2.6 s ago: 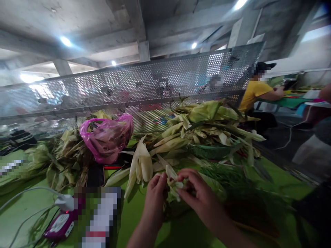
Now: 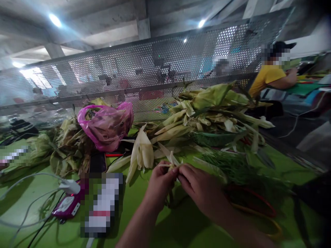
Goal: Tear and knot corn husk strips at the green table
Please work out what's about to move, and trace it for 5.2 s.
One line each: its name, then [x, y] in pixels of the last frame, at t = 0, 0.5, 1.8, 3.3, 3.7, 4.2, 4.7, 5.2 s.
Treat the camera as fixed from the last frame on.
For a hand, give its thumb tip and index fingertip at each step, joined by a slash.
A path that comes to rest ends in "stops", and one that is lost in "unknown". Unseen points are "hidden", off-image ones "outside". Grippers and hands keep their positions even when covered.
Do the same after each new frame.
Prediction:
knotted corn husk piece with green stem: [172, 167] [175, 169] [182, 170] [185, 168] [184, 169] [181, 167] [179, 168] [182, 170]
left hand: [179, 167]/[174, 169] [175, 165]/[171, 169] [184, 167]/[184, 166] [188, 170]/[185, 175] [188, 172]/[185, 171] [183, 166]/[182, 167] [176, 163]/[172, 171] [181, 166]/[179, 173]
right hand: [180, 175]/[179, 178] [182, 179]/[181, 185] [186, 165]/[178, 165] [186, 167]/[185, 166] [186, 167]/[183, 165] [181, 169]/[182, 171] [178, 172]/[184, 177] [187, 164]/[190, 171]

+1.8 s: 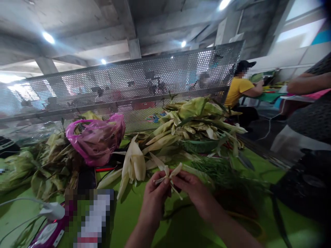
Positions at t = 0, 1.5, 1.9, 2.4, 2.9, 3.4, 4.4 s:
left hand: [170, 177]/[171, 175] [176, 179]/[173, 184] [175, 180]/[173, 181] [170, 175]/[170, 176] [164, 172]/[161, 181] [168, 176]/[167, 183] [166, 176]/[168, 179]
right hand: [172, 174]/[166, 174] [173, 176]/[173, 175] [173, 176]/[171, 174] [168, 179]/[170, 180] [166, 181]/[172, 187] [174, 173]/[178, 180] [169, 182]/[165, 182]

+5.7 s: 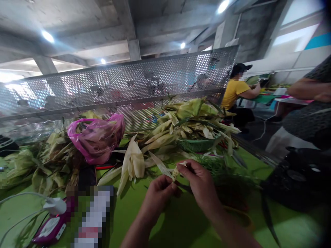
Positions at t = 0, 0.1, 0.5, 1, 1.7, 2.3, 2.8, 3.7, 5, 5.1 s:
knotted corn husk piece with green stem: [175, 177] [178, 178] [176, 179] [167, 171] [156, 171] [157, 173] [168, 172] [172, 173] [126, 205] [126, 205]
left hand: [180, 184]/[176, 187] [186, 189]/[180, 194] [166, 170]/[168, 162] [166, 166]/[170, 166] [151, 163]/[155, 164] [154, 165]/[156, 166] [171, 172]/[174, 177] [174, 177]/[173, 182] [164, 175]/[164, 170] [164, 169]/[168, 172]
right hand: [178, 164]/[179, 167] [179, 164]/[180, 167] [177, 166]/[178, 170] [174, 166]/[174, 173] [156, 183]/[161, 194] [163, 179]/[167, 188] [170, 170]/[170, 167] [174, 168]/[173, 164] [176, 167]/[175, 168] [174, 169]/[172, 170]

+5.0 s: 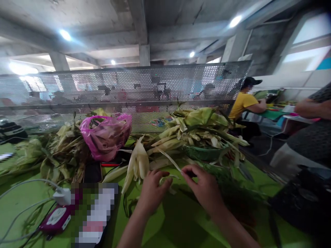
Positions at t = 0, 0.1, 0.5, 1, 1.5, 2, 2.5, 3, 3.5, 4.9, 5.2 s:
pale tapered corn husk strip: [172, 161] [170, 162] [160, 157] [164, 158] [164, 162] [168, 157] [166, 160] [167, 157] [166, 159] [170, 160] [169, 161]
left hand: [171, 179]/[171, 175] [172, 173]/[175, 177] [176, 168]/[175, 172] [178, 176]/[179, 178] [176, 176]/[172, 180] [181, 180]/[178, 180] [177, 179]/[175, 179] [181, 180]/[180, 179] [178, 178]/[178, 181] [181, 177]/[178, 181] [175, 175]/[173, 182]
right hand: [184, 172]/[183, 173] [182, 174]/[179, 175] [176, 173]/[175, 174] [177, 178]/[180, 179] [177, 180]/[175, 180] [180, 180]/[180, 180] [178, 181]/[174, 178] [178, 179]/[178, 182] [179, 179]/[176, 177] [181, 177]/[181, 180] [178, 179]/[176, 178]

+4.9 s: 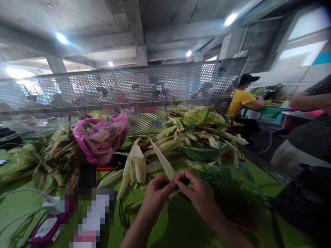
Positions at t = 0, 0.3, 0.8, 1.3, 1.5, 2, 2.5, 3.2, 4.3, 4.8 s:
pale tapered corn husk strip: [164, 163] [164, 164] [165, 162] [163, 163] [165, 164] [167, 165] [177, 174] [170, 165] [167, 161] [175, 170]
scissors with red and yellow handles: [233, 213] [233, 213] [233, 213] [233, 213] [233, 213] [233, 213] [233, 213] [213, 213] hidden [194, 208]
left hand: [177, 181]/[174, 185] [171, 179]/[169, 186] [175, 180]/[172, 186] [171, 179]/[169, 183] [175, 180]/[171, 185] [173, 178]/[170, 183] [173, 177]/[171, 181] [162, 172]/[161, 179] [160, 171]/[161, 177] [168, 175]/[168, 182]
right hand: [177, 180]/[178, 183] [174, 182]/[172, 182] [176, 181]/[177, 183] [174, 181]/[176, 184] [176, 179]/[176, 182] [175, 181]/[177, 185] [174, 179]/[174, 179] [241, 232]/[222, 217] unknown

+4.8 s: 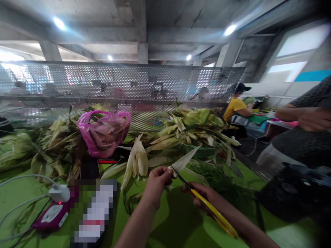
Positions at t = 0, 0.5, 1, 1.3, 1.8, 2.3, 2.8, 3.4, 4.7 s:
knotted corn husk piece with green stem: [132, 200] [132, 200] [132, 200] [132, 200] [152, 180] [156, 178] [164, 170] [166, 171] [171, 174]
pale tapered corn husk strip: [180, 163] [169, 169] [169, 168] [167, 166] [178, 166] [177, 169] [179, 170] [177, 168] [181, 169]
scissors with red and yellow handles: [199, 196] [198, 194] [216, 196] stops
left hand: [174, 168]/[173, 174] [173, 168]/[171, 174] [173, 167]/[170, 171] [170, 167]/[168, 171] [153, 180]/[152, 178] [157, 181]/[159, 178] [169, 167]/[169, 168] [170, 170]/[171, 169] [180, 172]/[179, 176]
right hand: [191, 199]/[184, 191] [190, 196]/[187, 189] [183, 174]/[179, 168] [170, 169]/[168, 167] [181, 167]/[180, 167] [178, 171]/[178, 170] [181, 171]/[180, 171] [180, 171]/[178, 170] [181, 174]/[180, 176]

